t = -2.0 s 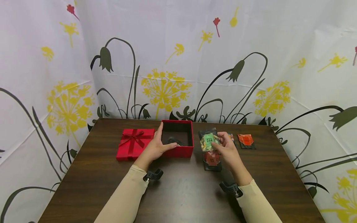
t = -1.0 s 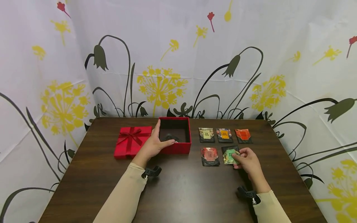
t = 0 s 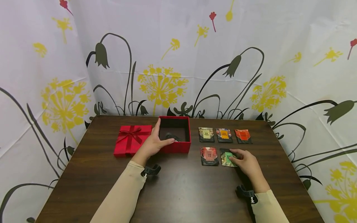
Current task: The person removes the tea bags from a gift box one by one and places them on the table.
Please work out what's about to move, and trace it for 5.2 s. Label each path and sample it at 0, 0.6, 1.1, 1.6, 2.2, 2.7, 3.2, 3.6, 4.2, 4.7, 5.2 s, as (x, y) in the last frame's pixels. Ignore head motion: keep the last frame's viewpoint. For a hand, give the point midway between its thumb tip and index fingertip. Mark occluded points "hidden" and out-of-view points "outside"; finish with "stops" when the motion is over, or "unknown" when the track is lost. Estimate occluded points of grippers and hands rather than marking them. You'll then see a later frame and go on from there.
right hand: (221, 153) (221, 154) (221, 152) (227, 147) (216, 136) (197, 118) (183, 110) (171, 108) (160, 118) (157, 128) (160, 133)

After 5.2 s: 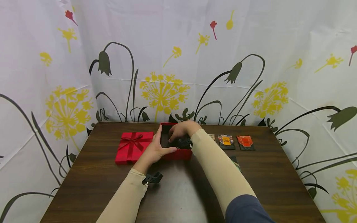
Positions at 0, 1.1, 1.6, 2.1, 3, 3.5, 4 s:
teal tea bag: hidden hidden hidden (171, 142) (172, 129) (182, 130) (196, 136)
right hand: (162, 139) (165, 145) (166, 145) (159, 140) (165, 122) (174, 124) (189, 131)

